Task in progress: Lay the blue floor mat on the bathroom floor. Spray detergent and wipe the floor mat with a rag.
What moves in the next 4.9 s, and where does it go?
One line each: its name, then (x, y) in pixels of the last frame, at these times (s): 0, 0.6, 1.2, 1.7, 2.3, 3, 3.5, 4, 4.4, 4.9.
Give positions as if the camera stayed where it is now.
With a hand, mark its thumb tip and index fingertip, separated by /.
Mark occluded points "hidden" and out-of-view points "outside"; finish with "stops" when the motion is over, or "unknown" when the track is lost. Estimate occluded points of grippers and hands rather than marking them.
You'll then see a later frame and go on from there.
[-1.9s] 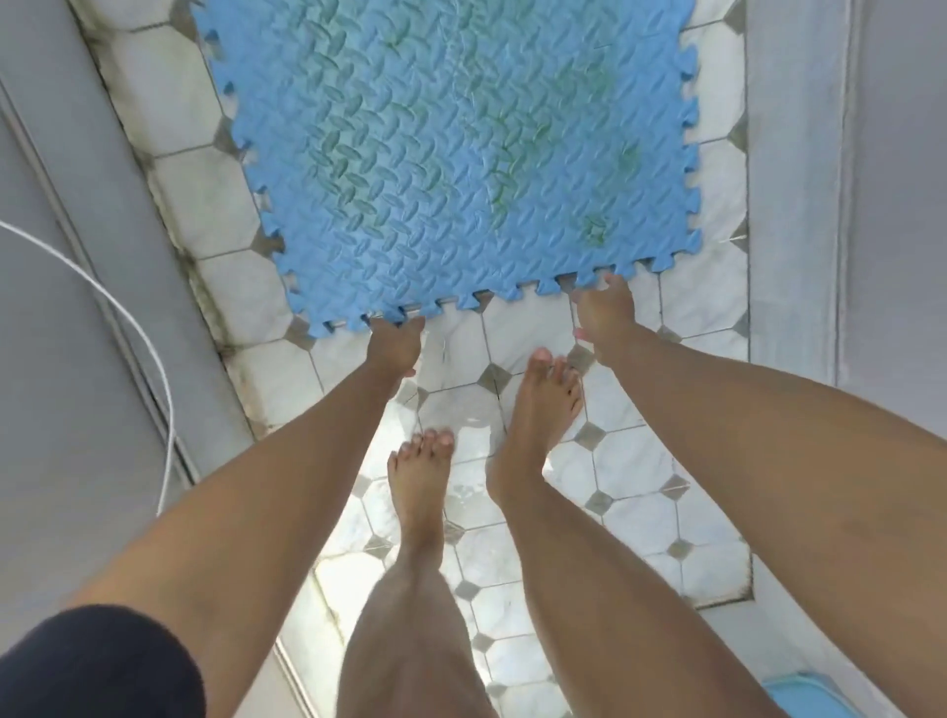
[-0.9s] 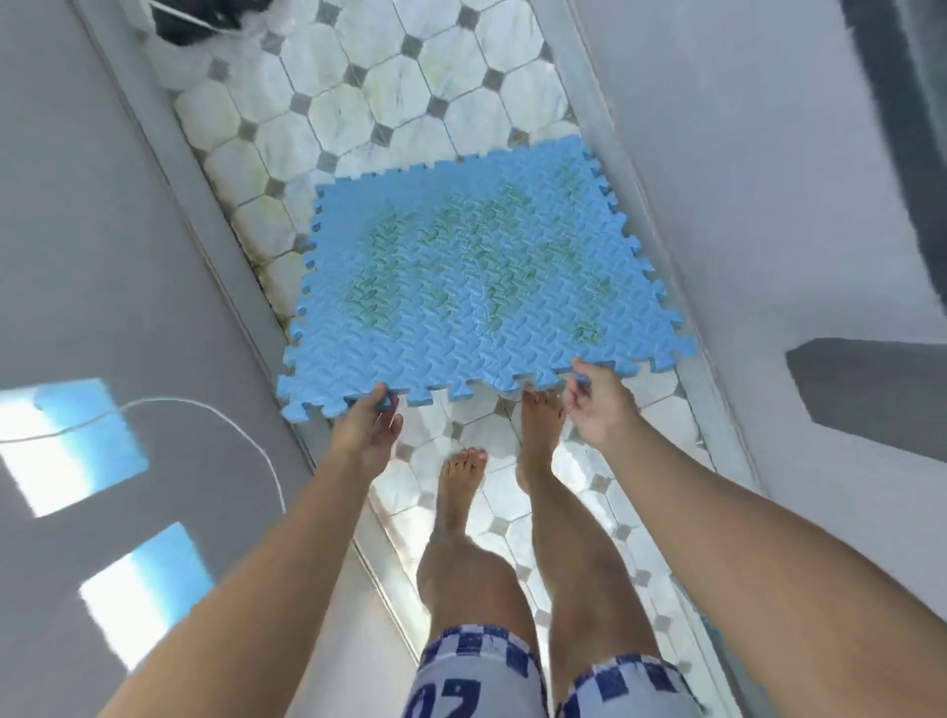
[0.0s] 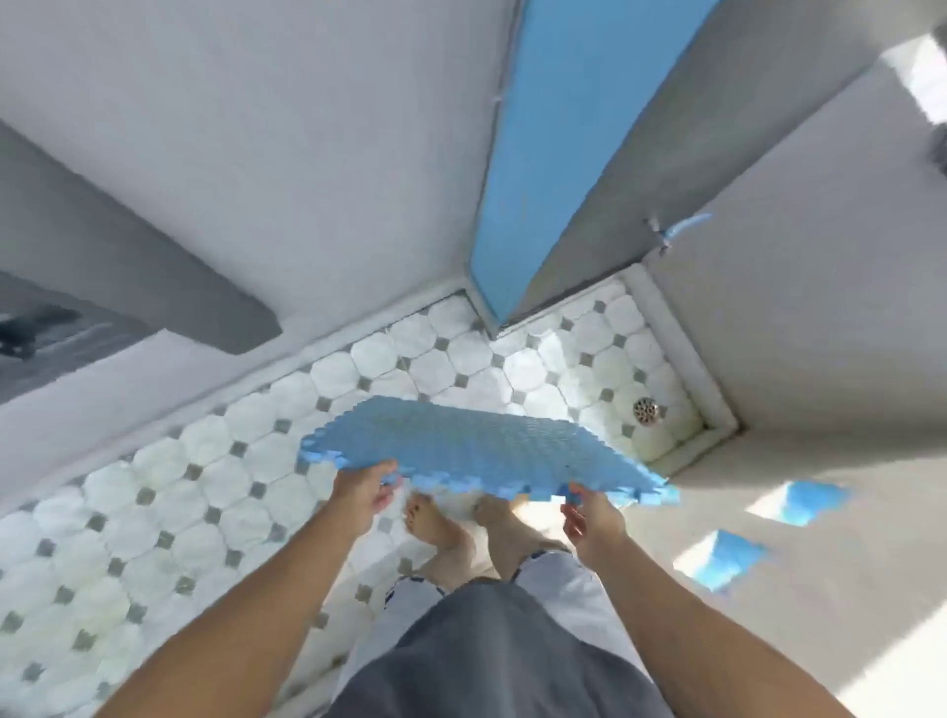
blue foam floor mat: (481, 447) (587, 415) (634, 374) (642, 371) (595, 392) stops
pink spray bottle: hidden outside outside outside outside outside outside outside (675, 415) (519, 479)
dark gray rag: hidden outside outside outside outside outside outside (943, 230) (726, 307) (552, 340)
left hand: (396, 467)/(389, 461) (604, 349)/(592, 346) (651, 305)/(636, 299) (660, 307)/(649, 305) (695, 312)/(667, 295) outside outside outside (759, 279)/(762, 292) (563, 334)/(562, 335)
right hand: (564, 491)/(570, 492) (707, 477)/(701, 483) (732, 421)/(722, 435) (735, 414)/(721, 435) (735, 432)/(724, 435) outside outside outside (808, 348)/(809, 345) (566, 411)/(559, 425)

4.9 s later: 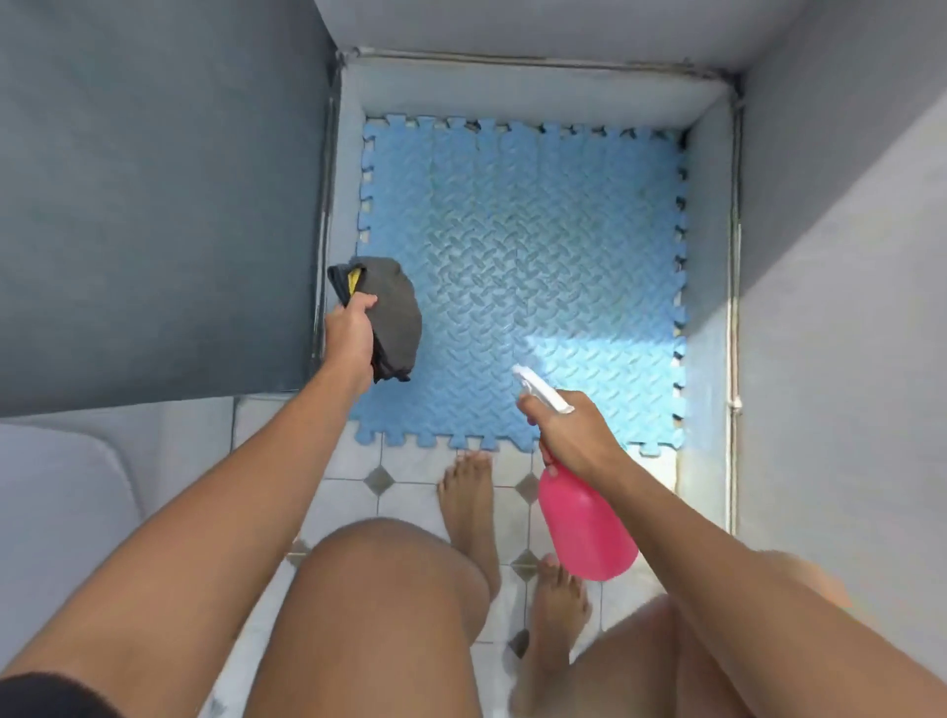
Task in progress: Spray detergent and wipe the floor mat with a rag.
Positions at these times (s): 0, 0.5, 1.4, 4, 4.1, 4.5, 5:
pink spray bottle: (582, 511) (589, 398) (605, 385) hidden (723, 366) (722, 354) (707, 353)
dark gray rag: (385, 315) (371, 283) (425, 343) (604, 393) (605, 388) (613, 290) (581, 277)
left hand: (376, 299)/(379, 298) (366, 287)/(372, 293) (441, 378)/(441, 343) (592, 433)/(616, 418) (589, 421)/(616, 409) (624, 340)/(641, 312) (593, 316)/(612, 285)
right hand: (518, 402)/(535, 428) (487, 340)/(508, 353) (493, 346)/(504, 349) unknown

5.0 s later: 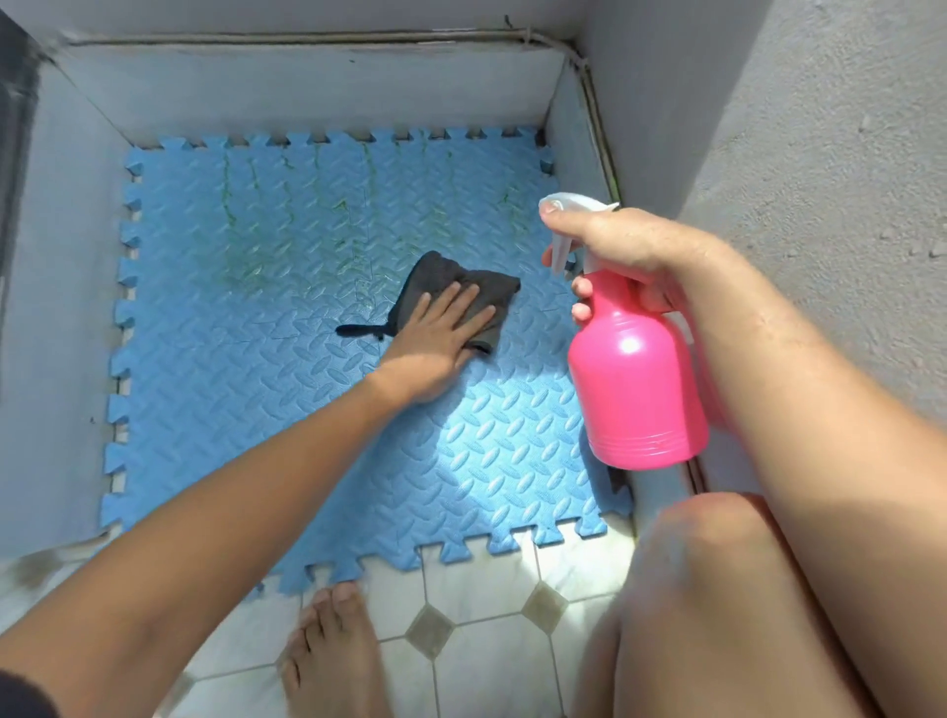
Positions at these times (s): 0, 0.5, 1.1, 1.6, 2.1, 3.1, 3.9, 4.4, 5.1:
pink spray bottle: (633, 373) (547, 393) (513, 396) (556, 371) (527, 402) (560, 386) (499, 397) (520, 387) (562, 385)
dark gray rag: (454, 303) (149, 363) (148, 366) (431, 321) (165, 430) (152, 335) stops
left hand: (474, 347)/(489, 303) (186, 392)/(169, 346) (193, 387)/(172, 347) (458, 375)/(465, 332) (226, 458)/(198, 412) (200, 362)/(174, 319) (201, 357)/(173, 315) stops
right hand: (534, 208)/(540, 261) (397, 276)/(424, 308) (363, 290)/(409, 328) (424, 238)/(450, 256) (371, 311)/(406, 335) (457, 235)/(472, 275) (363, 266)/(410, 320) (400, 236)/(446, 299) (448, 245)/(488, 292)

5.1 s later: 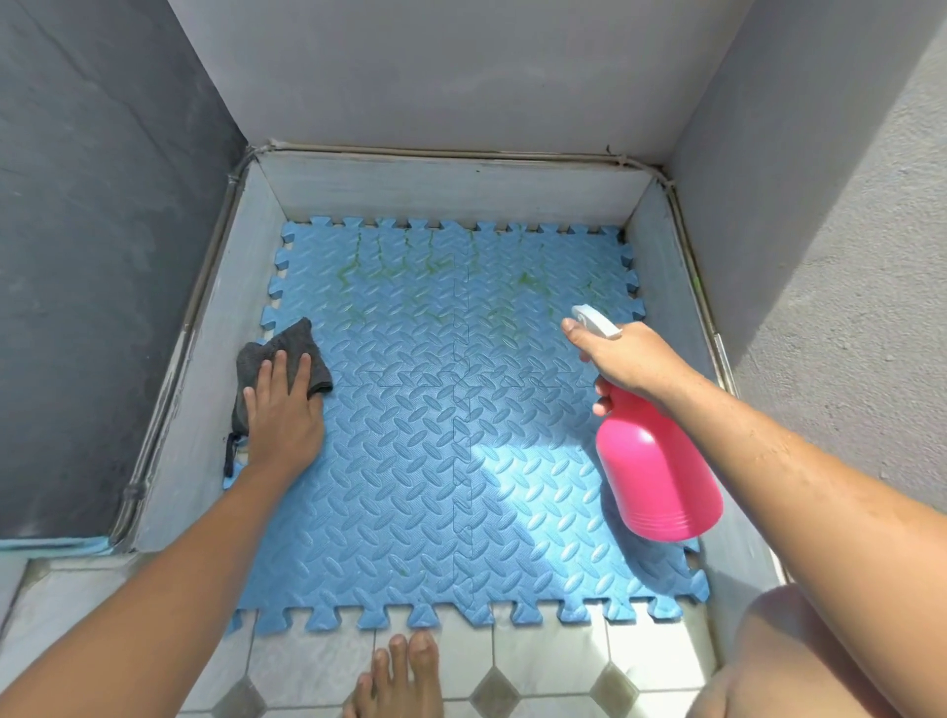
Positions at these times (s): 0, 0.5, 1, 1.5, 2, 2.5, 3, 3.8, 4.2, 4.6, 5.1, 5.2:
pink spray bottle: (654, 459) (574, 418) (472, 390) (451, 342) (511, 344) (537, 365) (598, 342) (602, 342) (582, 349) (556, 369) (608, 357) (604, 360)
dark gray rag: (281, 370) (489, 355) (287, 312) (288, 300) (457, 253) (316, 260) (584, 322) (592, 250) (444, 235) (354, 247) (611, 335) (590, 311)
left hand: (314, 393)/(299, 357) (499, 400)/(518, 373) (314, 342)/(303, 312) (318, 328)/(301, 301) (468, 297)/(478, 265) (349, 289)/(329, 261) (578, 380)/(595, 361) (593, 288)/(608, 259) (459, 270)/(456, 241) (387, 276)/(371, 247) (601, 396)/(632, 382) (576, 351)/(604, 329)
right hand: (558, 322)/(585, 365) (522, 318)/(537, 350) (435, 310)/(460, 356) (409, 302)/(425, 340) (492, 306)/(481, 337) (549, 317)/(538, 350) (638, 309)/(619, 325) (650, 318)/(629, 318) (609, 311)/(592, 327) (579, 330)/(568, 337) (675, 309)/(648, 329) (667, 305)/(642, 323)

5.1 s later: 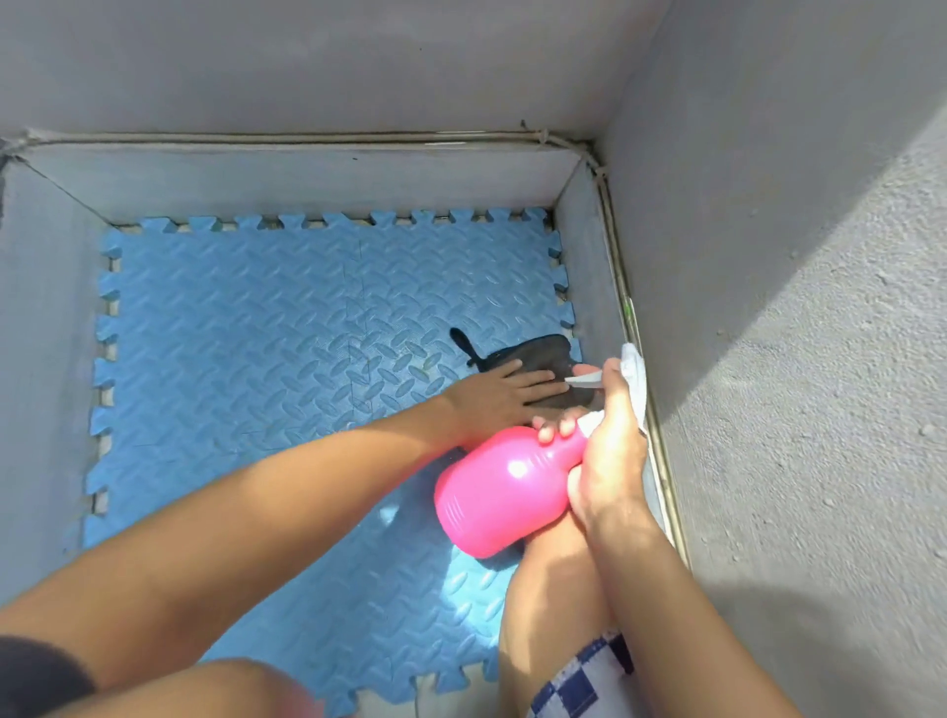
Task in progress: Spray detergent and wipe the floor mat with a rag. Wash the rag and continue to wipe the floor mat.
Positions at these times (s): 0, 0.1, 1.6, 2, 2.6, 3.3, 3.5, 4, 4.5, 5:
pink spray bottle: (507, 486) (504, 489) (111, 647) outside outside outside stops
dark gray rag: (533, 367) (509, 337) (93, 561) (207, 477) (210, 471) outside outside outside outside outside
left hand: (526, 429)/(560, 407) (498, 378)/(529, 347) outside/(23, 651) outside outside unknown
right hand: (600, 361)/(570, 377) (590, 358)/(564, 365) outside (229, 556)/(213, 511) (215, 528)/(204, 488) outside outside unknown

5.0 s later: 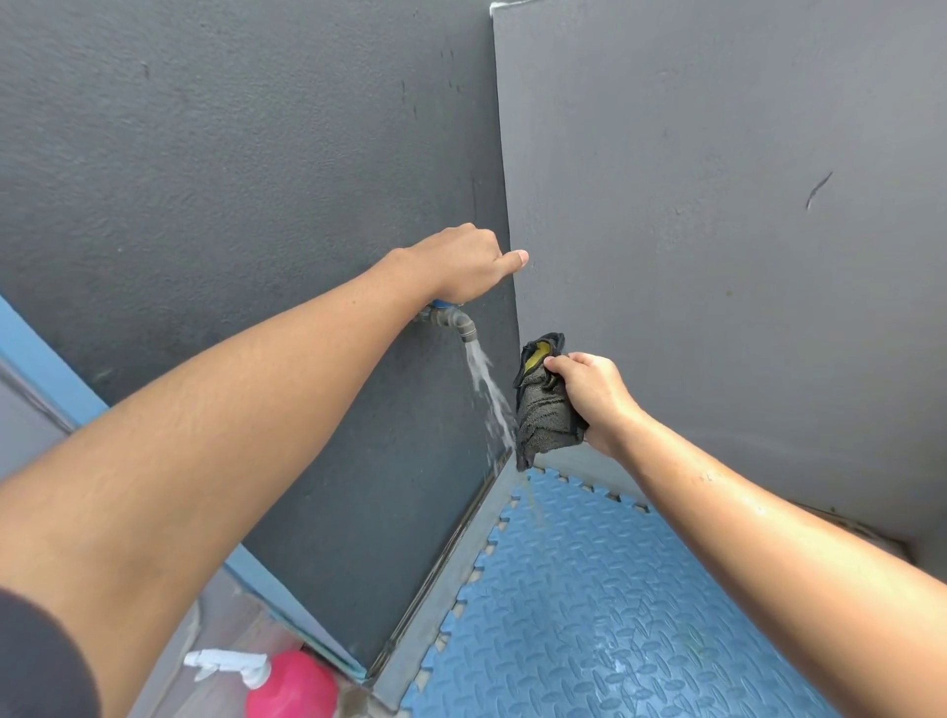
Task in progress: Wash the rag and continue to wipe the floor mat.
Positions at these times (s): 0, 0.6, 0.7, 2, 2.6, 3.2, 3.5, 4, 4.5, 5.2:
dark gray rag: (546, 404) (589, 420) (595, 440) (719, 567) (596, 502) (629, 630) (665, 627) (651, 550) (772, 607) outside
blue faucet handle: (442, 302) (444, 285) (445, 283) hidden hidden hidden hidden hidden hidden hidden
left hand: (520, 249)/(468, 270) (492, 251)/(476, 226) (555, 256)/(538, 235) (515, 599)/(511, 567) (513, 598)/(508, 567) (514, 598)/(509, 567) (514, 599)/(509, 568) (514, 598)/(510, 566) (486, 663)/(483, 623) (463, 690)/(455, 650)
right hand: (545, 363)/(540, 377) (588, 376)/(587, 382) (591, 398)/(594, 404) (698, 583)/(705, 569) (590, 518)/(592, 504) (619, 657)/(616, 633) (671, 652)/(659, 626) (640, 579)/(644, 559) (755, 619)/(759, 593) outside

